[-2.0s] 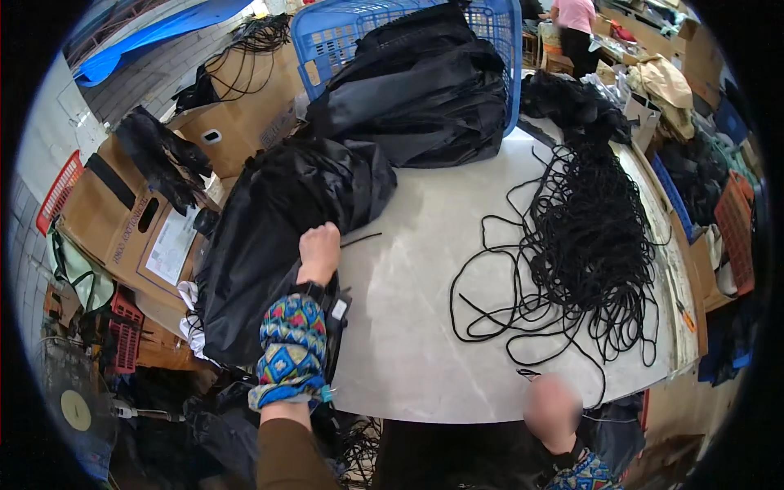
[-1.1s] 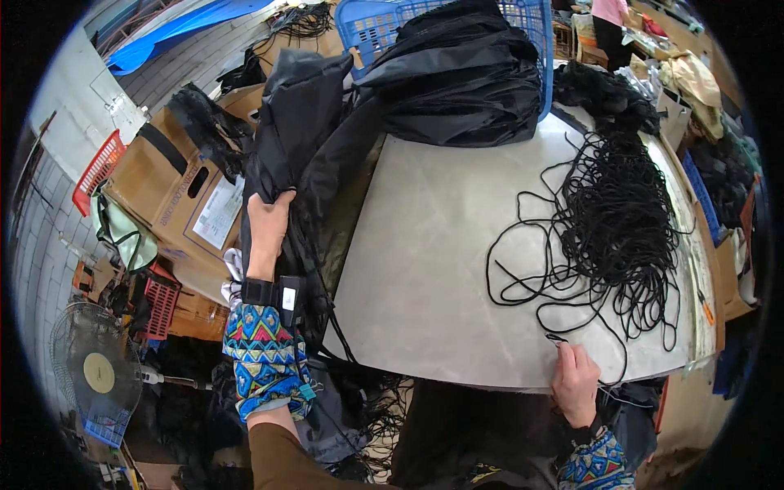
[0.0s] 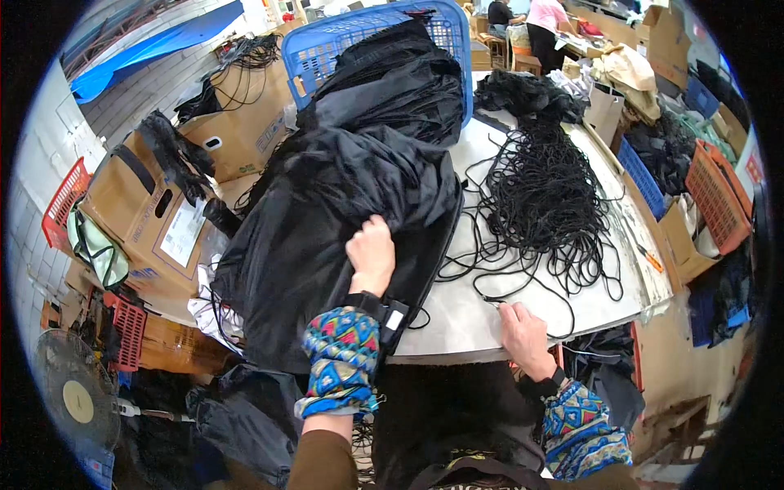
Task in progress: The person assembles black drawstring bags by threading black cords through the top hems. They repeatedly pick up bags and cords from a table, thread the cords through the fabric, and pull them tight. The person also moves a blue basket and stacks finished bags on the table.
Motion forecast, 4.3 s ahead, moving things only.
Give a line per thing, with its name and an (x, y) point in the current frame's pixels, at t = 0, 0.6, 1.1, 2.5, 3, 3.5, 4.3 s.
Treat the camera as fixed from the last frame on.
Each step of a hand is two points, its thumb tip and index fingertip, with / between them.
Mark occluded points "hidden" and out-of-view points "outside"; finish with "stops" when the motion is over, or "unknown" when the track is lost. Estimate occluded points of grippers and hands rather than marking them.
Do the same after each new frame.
bundle of black bags with drawstrings: (337, 233) (270, 214) (285, 227) (370, 228) (190, 299) hidden (179, 448)
left hand: (375, 226)/(373, 224) (309, 204)/(302, 201) (330, 228)/(319, 222) (423, 222)/(417, 217) (144, 175)/(148, 193) unknown
right hand: (509, 322)/(505, 309) (509, 323)/(505, 311) (511, 324)/(506, 311) (513, 315)/(510, 304) (512, 317)/(506, 302) (507, 307)/(503, 299) (530, 291)/(526, 283)

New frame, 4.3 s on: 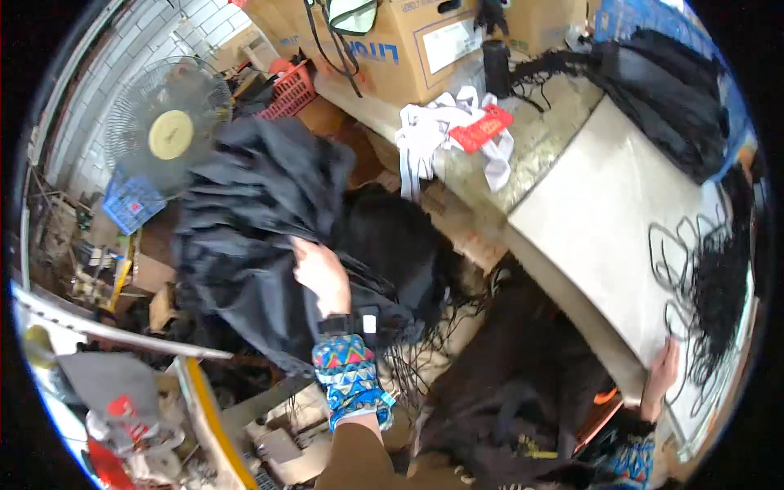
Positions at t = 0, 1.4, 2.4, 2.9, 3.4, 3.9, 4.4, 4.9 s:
bundle of black bags with drawstrings: (270, 239) (367, 253) (469, 267) (469, 267) hidden hidden hidden hidden
thin metal threading tool: hidden hidden (685, 324) (725, 212) (729, 119) (687, 54) (683, 55) (668, 94)
left hand: (312, 248)/(296, 242) (380, 251)/(377, 247) (551, 152)/(557, 139) (627, 141)/(622, 144) (625, 107)/(632, 121) (626, 112)/(631, 121) (632, 138)/(633, 145) (627, 129)/(634, 135)
right hand: (668, 346)/(671, 337) (687, 348)/(691, 343) (680, 351)/(685, 334) unknown

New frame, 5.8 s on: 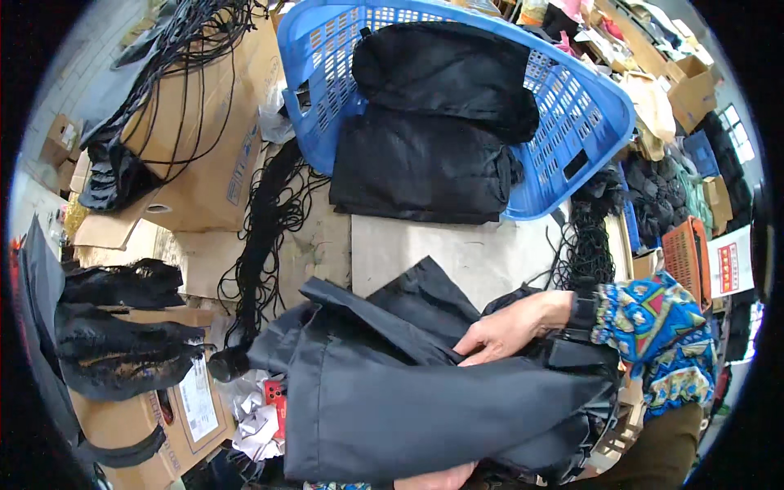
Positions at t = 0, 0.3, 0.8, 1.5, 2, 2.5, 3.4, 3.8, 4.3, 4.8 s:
thick stack of black fabric bags: (435, 392) (445, 301) (431, 241) (471, 279) (459, 300) (460, 296) (455, 353) (472, 341) stops
folded stack of black fabric bags: (423, 165) (423, 165) (423, 165) (423, 165) (423, 165) (468, 140) (493, 248) (504, 250) (477, 266) (476, 278)
small folded stack of black fabric bags: (443, 73) (443, 73) (443, 73) (443, 73) (443, 73) (443, 73) (443, 73) (443, 73) (488, 89) (470, 107)
thin metal threading tool: (449, 242) (461, 260) (480, 291) hidden hidden hidden hidden (532, 314) hidden hidden
left hand: (416, 403)/(440, 392) (436, 268)/(451, 262) (438, 258)/(424, 221) (441, 236)/(441, 187) (434, 154)/(435, 115) (443, 163)/(436, 128) (464, 337)/(470, 311) (489, 308)/(515, 276) (451, 137)/(454, 104) (447, 140)/(449, 137)
right hand: (456, 373)/(465, 378) (500, 194)/(498, 181) (485, 328)/(486, 298) (530, 331)/(519, 308) (524, 347)/(517, 325) (519, 354)/(513, 333) (518, 334)/(523, 308) (527, 335)/(534, 315) (494, 318)/(501, 297) (489, 320)/(498, 311)

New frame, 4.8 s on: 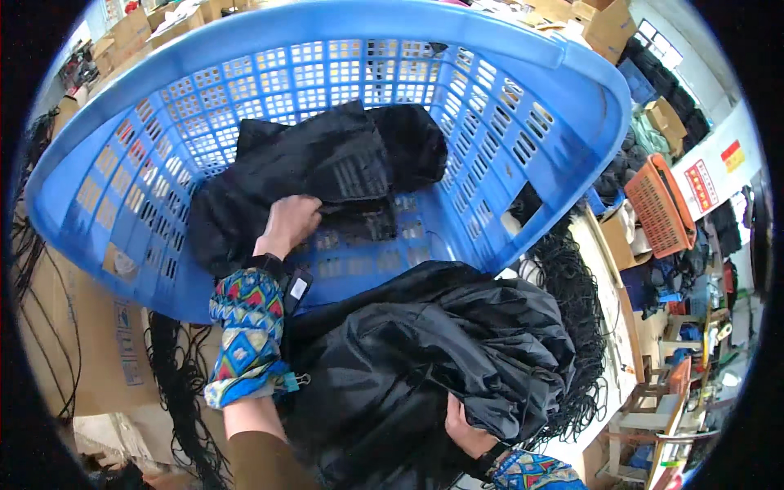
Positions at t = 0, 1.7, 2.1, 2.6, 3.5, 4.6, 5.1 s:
folded stack of black fabric bags: (416, 374) (403, 395) (412, 396) (397, 388) outside stops
small folded stack of black fabric bags: (312, 171) (308, 264) (322, 228) (117, 353) (300, 418) (401, 458) (401, 458)
blue plastic basket: (337, 147) (337, 147) (337, 147) (337, 147) (337, 147) (337, 147) (301, 179)
left hand: (314, 216)/(316, 208) (427, 452)/(435, 414) (259, 280)/(245, 287) (66, 392)/(46, 362) (350, 447)/(343, 423) (131, 302)/(99, 310) (124, 290)/(105, 275)
right hand: (452, 409)/(460, 393) (472, 463)/(456, 443) (461, 403)/(459, 385) (459, 388)/(456, 372) (545, 466)/(552, 449) (475, 430)/(487, 407) (477, 422)/(485, 402)

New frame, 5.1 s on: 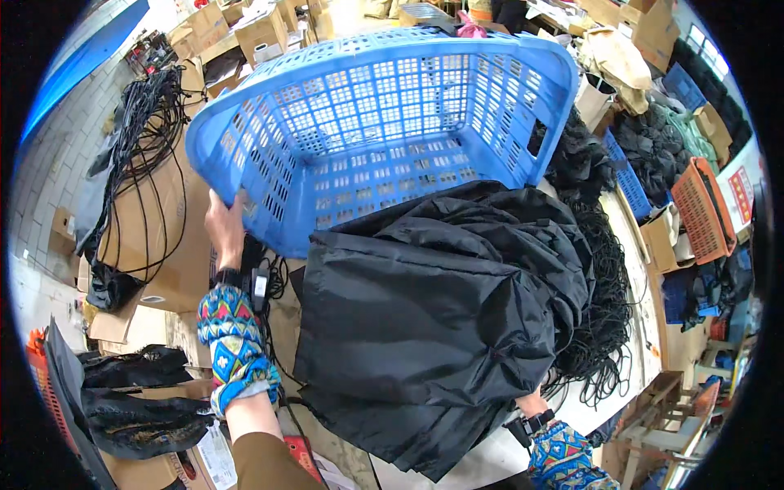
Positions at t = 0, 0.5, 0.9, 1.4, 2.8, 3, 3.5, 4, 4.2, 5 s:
folded stack of black fabric bags: (429, 429) (429, 429) (493, 383) (498, 395) (543, 466) stops
small folded stack of black fabric bags: (423, 318) (423, 318) (414, 319) (410, 322) (463, 303) (466, 315) (468, 333) stops
blue plastic basket: (382, 137) (325, 165) (377, 432) stops
single black fabric bag: hidden hidden hidden hidden hidden hidden (479, 338) (496, 440) (512, 453) (529, 430)
thin metal threading tool: hidden hidden hidden hidden (594, 394) (589, 396) (605, 415) (587, 442) (592, 430) (564, 462)
left hand: (236, 196)/(218, 187) (201, 294)/(173, 288) (449, 388)/(443, 353) (446, 349)/(438, 312) (458, 350)/(445, 324) (455, 370)/(442, 338) (423, 370)/(417, 358) (521, 447)/(523, 440) (530, 467)/(532, 462) (484, 482)/(476, 479)
right hand: (505, 365)/(514, 347) (502, 354)/(510, 338) (519, 327)/(529, 308) (642, 403)/(646, 385) (589, 406)/(594, 400) (585, 408)/(590, 403) (603, 425)/(603, 421) (585, 449)/(586, 445) (546, 430)/(543, 426) (553, 470)/(552, 466)

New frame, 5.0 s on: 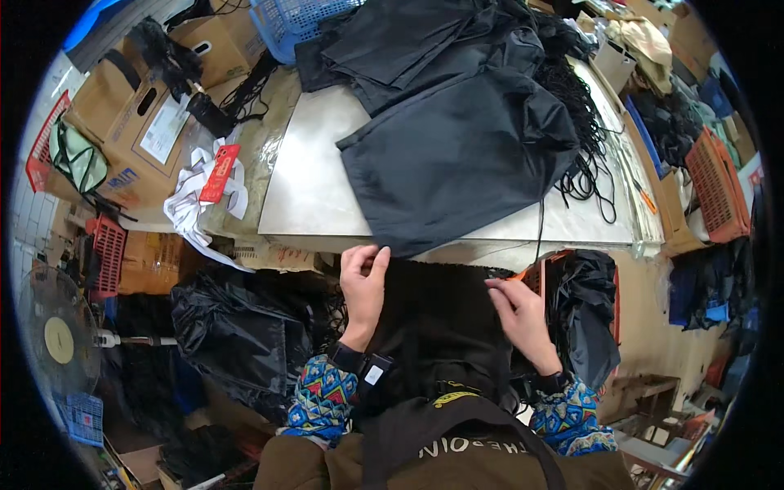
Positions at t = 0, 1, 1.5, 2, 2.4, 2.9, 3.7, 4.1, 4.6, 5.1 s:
single black fabric bag: (453, 159) (486, 164) (487, 167) (487, 162) (486, 161) (464, 155) (483, 151) (503, 116) (488, 134) (475, 159)
thin metal threading tool: (514, 282) (491, 269) (493, 269) (477, 272) (541, 340) (490, 276) (478, 255) (483, 257) (489, 259) (494, 262)
black cord: (540, 233) (513, 243) (514, 246) (524, 243) (522, 244) (529, 226) (482, 249) (491, 245) (600, 294) (496, 272)
left hand: (382, 251)/(374, 247) (455, 257)/(452, 262) (457, 265)/(457, 272) (454, 245)/(458, 253) (466, 257)/(466, 263) (450, 247)/(449, 261) (464, 238)/(464, 248) (474, 220)/(479, 205) (418, 189)/(427, 173) (461, 301)/(459, 284)
right hand: (495, 292)/(493, 282) (463, 269)/(470, 270) (472, 268)/(475, 266) (480, 286)/(481, 289) (469, 281)/(472, 277) (502, 292)/(500, 280) (486, 263)/(480, 269) (529, 240)/(525, 231) (706, 332)/(705, 322) (491, 275)/(488, 289)

